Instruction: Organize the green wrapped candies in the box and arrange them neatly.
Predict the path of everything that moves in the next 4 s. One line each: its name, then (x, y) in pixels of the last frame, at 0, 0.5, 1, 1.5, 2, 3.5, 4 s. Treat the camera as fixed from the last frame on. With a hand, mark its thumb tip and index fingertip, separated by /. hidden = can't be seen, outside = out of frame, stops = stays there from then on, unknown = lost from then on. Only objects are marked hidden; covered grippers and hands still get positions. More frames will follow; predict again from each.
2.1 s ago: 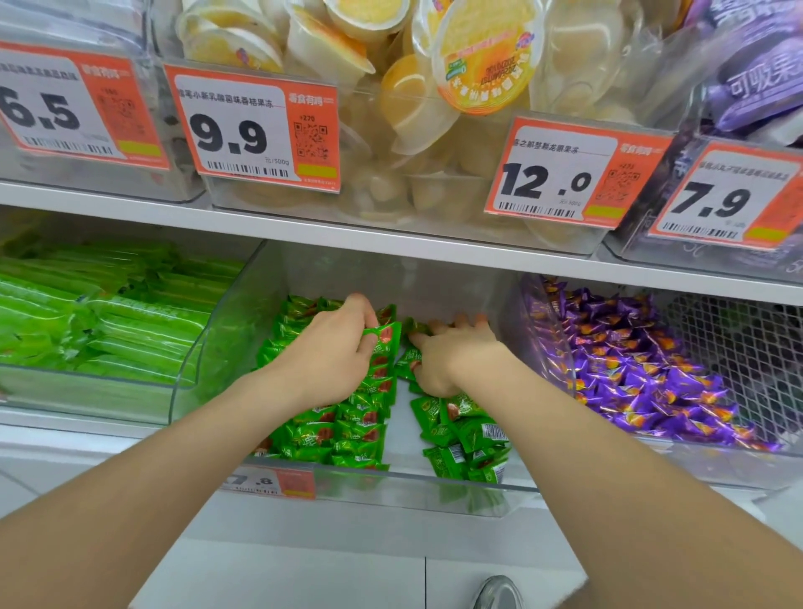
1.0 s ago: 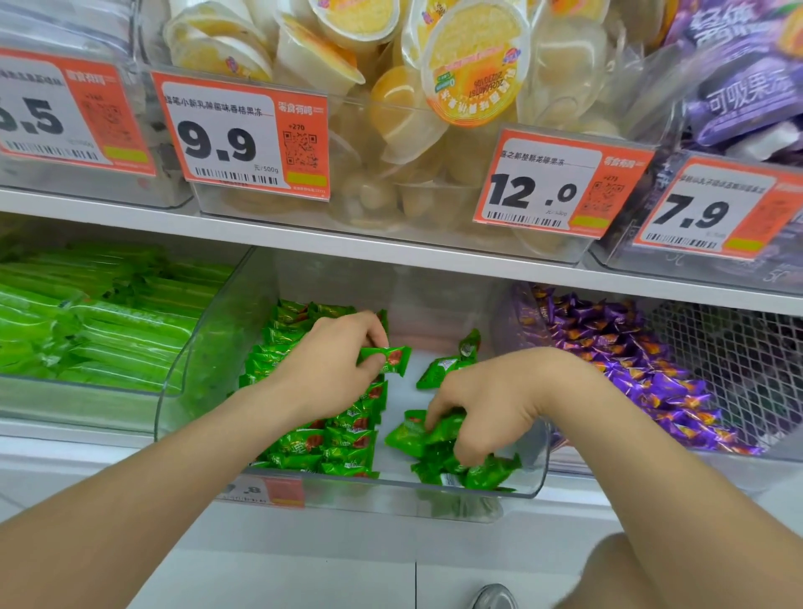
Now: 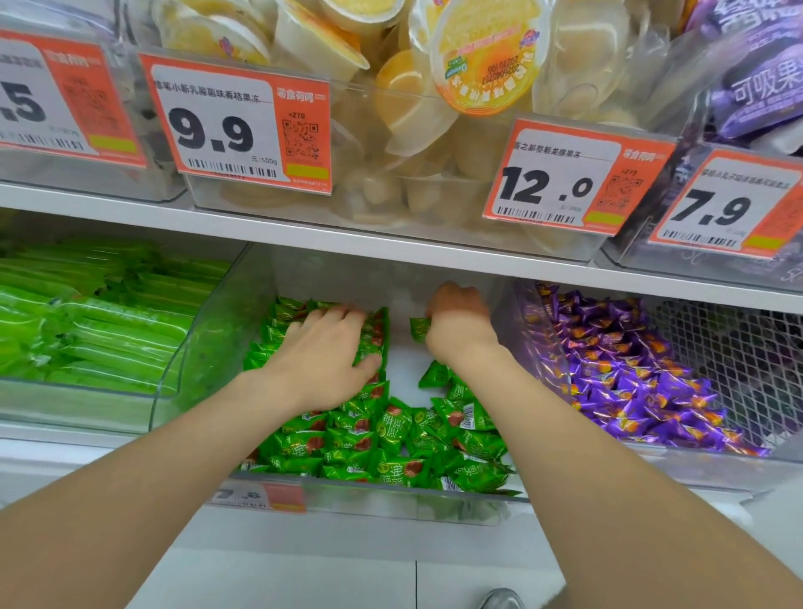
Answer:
green wrapped candy: (422, 329) (406, 325) (401, 323) (407, 321) (405, 337) (395, 320) (395, 320)
green wrapped candy: hidden hidden hidden hidden hidden (420, 357) (415, 340)
left hand: (380, 355)/(365, 311) (387, 364)/(373, 337) (374, 358)/(371, 334) (383, 349)/(384, 324) (380, 345)/(378, 335) (390, 369)/(393, 355) (387, 361)/(377, 338)
right hand: (439, 331)/(441, 308) (424, 322)/(424, 315) (439, 332)/(441, 310) (415, 315)/(408, 305) (413, 339)/(414, 324) (415, 372)/(414, 332) (415, 346)/(421, 327)

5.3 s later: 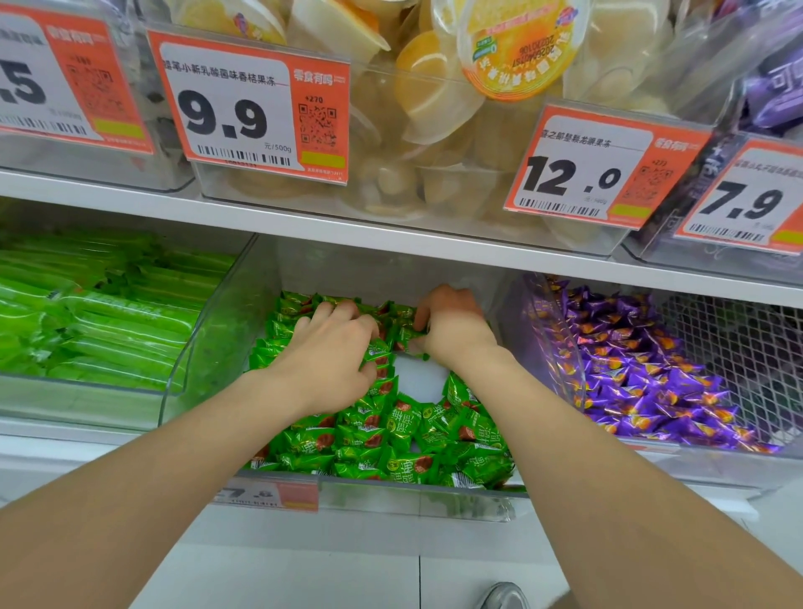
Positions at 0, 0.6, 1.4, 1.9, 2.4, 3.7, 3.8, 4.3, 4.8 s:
green wrapped candy: hidden hidden (462, 401) (443, 361) (417, 350) (400, 349) (400, 350) (402, 357) hidden
green wrapped candy: (403, 418) (403, 418) (403, 418) (403, 418) (403, 418) (403, 418) (403, 418) (403, 425) (414, 372)
left hand: (374, 359)/(377, 326) (383, 360)/(376, 334) (394, 365)/(392, 370) (416, 386)/(428, 342) (410, 355)/(406, 343) (364, 330)/(364, 331) (366, 328)/(363, 328) (375, 347)/(385, 350) (415, 384)/(411, 360)
right hand: (416, 346)/(421, 322) (415, 348)/(428, 318) (429, 370)/(453, 371) (453, 338)/(447, 333) (420, 334)/(409, 348) (422, 349)/(409, 335) (428, 348)/(412, 335) (395, 415)/(408, 385) (414, 380)/(422, 359)

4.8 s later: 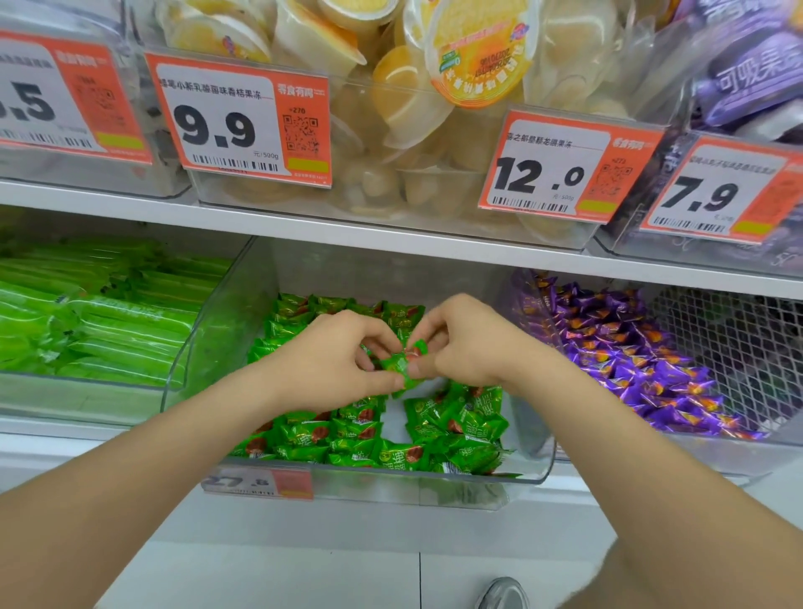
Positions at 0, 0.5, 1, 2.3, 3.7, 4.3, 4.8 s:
green wrapped candy: (404, 367) (397, 337) (404, 350) (398, 353) (404, 353) (394, 353) (402, 362)
left hand: (405, 377)/(402, 355) (396, 348)/(386, 335) (360, 340)/(371, 319) (377, 355)/(380, 326) (393, 363)/(378, 333) (382, 359)/(379, 327) (379, 349)/(388, 333)
right hand: (405, 375)/(412, 354) (404, 333)/(405, 324) (419, 319)/(437, 307) (409, 359)/(428, 324) (420, 355)/(422, 331) (405, 361)/(409, 336) (441, 348)/(433, 341)

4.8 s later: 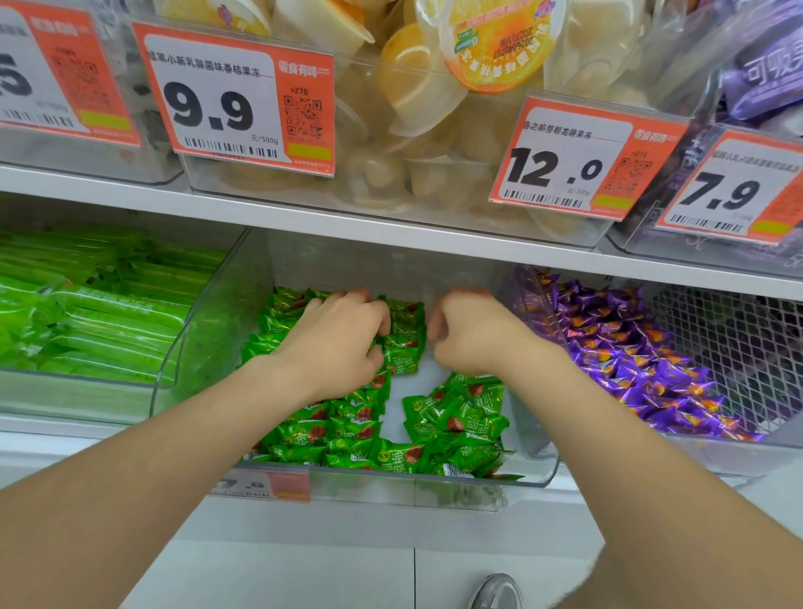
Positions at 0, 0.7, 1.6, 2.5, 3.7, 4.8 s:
green wrapped candy: hidden (441, 358) (404, 373) stops
green wrapped candy: (424, 412) (424, 412) (424, 412) (425, 415) (403, 384) (403, 387)
left hand: (378, 346)/(388, 329) (424, 368)/(433, 340) (365, 359)/(361, 360) (370, 361)/(377, 369) (365, 370)/(377, 373) (391, 366)/(392, 367)
right hand: (441, 345)/(433, 338) (424, 310)/(430, 290) (415, 373)/(400, 355) (449, 416)/(434, 395) (415, 386)/(414, 364) (465, 374)/(459, 347)

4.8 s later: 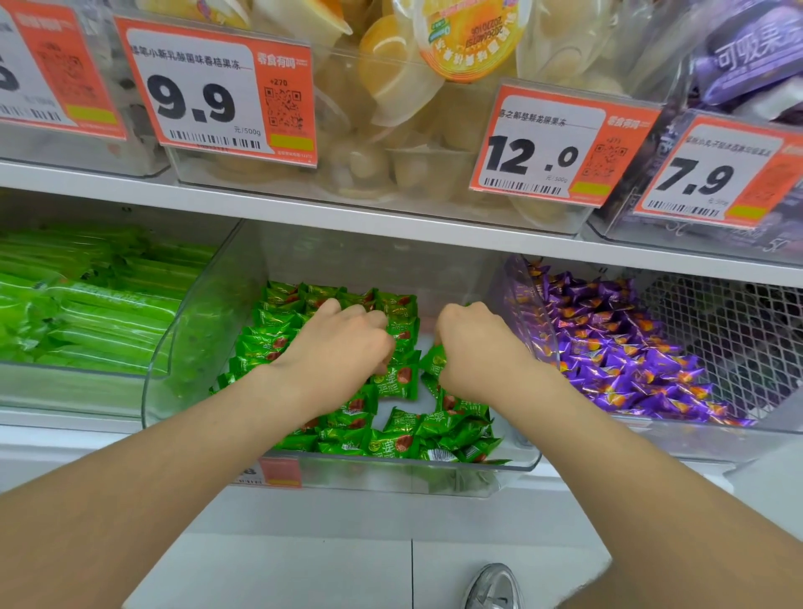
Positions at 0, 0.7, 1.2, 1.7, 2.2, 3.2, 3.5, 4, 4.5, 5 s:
green wrapped candy: (435, 365) (389, 389) (393, 395) (393, 395) (393, 395) hidden hidden hidden hidden hidden
green wrapped candy: hidden hidden (432, 407) (415, 361) (350, 348) (353, 351) (355, 350) (390, 348) (389, 375) (383, 411)
green wrapped candy: hidden hidden (401, 423) (401, 423) (401, 423) (392, 402) (384, 401) (385, 409) (385, 409) hidden
left hand: (383, 358)/(383, 358) (385, 370)/(364, 361) (375, 378)/(352, 372) (414, 385)/(400, 349) (352, 355)/(346, 332) (360, 362)/(355, 334) (358, 359)/(356, 331) (380, 345)/(376, 340) (384, 373)/(381, 366) (356, 407)/(344, 407)
right hand: (455, 364)/(449, 337) (388, 397)/(391, 372) (430, 408)/(418, 396) (415, 346)/(409, 322) (417, 419)/(441, 416) (408, 414)/(407, 396) (395, 405)/(397, 387) (375, 388)/(381, 327) (397, 386)/(400, 366) (411, 411)/(397, 402)

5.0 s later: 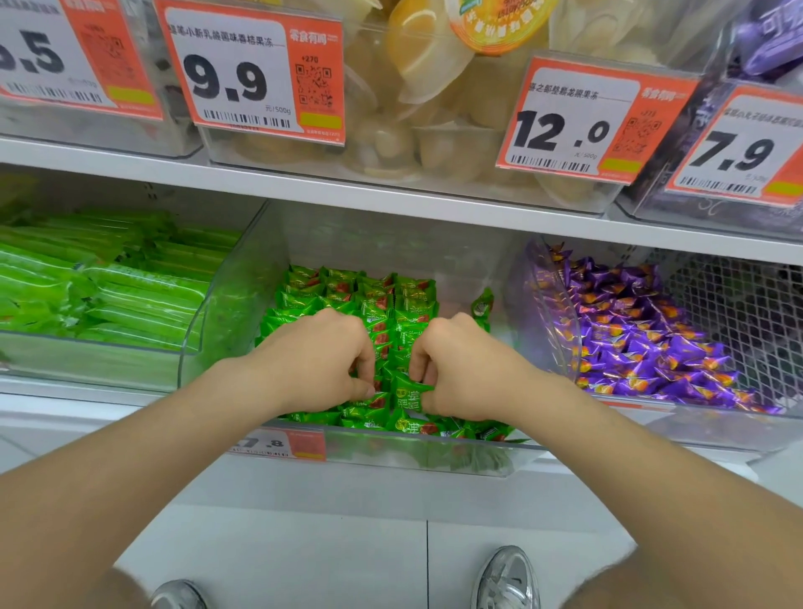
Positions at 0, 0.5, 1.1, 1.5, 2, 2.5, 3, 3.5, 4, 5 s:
green wrapped candy: (418, 426) (418, 426) (404, 419) (409, 410) (413, 420) (402, 419) (396, 415) (405, 422) stops
green wrapped candy: (482, 304) (482, 304) (482, 304) (482, 304) (482, 304) (482, 304) (482, 304) (468, 299) (457, 295) (481, 309)
left hand: (377, 387)/(366, 386) (378, 388)/(373, 380) (376, 383)/(377, 384) (361, 393)/(374, 400) (373, 387)/(387, 394) (389, 407)/(394, 407) (382, 420)/(378, 413) (416, 343)/(425, 317) (410, 314)/(426, 292) (484, 326)/(484, 314)
right hand: (431, 391)/(417, 383) (413, 397)/(409, 382) (418, 426)/(415, 406) (424, 409)/(415, 393) (448, 432)/(434, 411) (431, 427)/(417, 415) (411, 429)/(411, 408) (472, 345)/(464, 312) (479, 296)/(471, 270) (490, 316)/(486, 280)

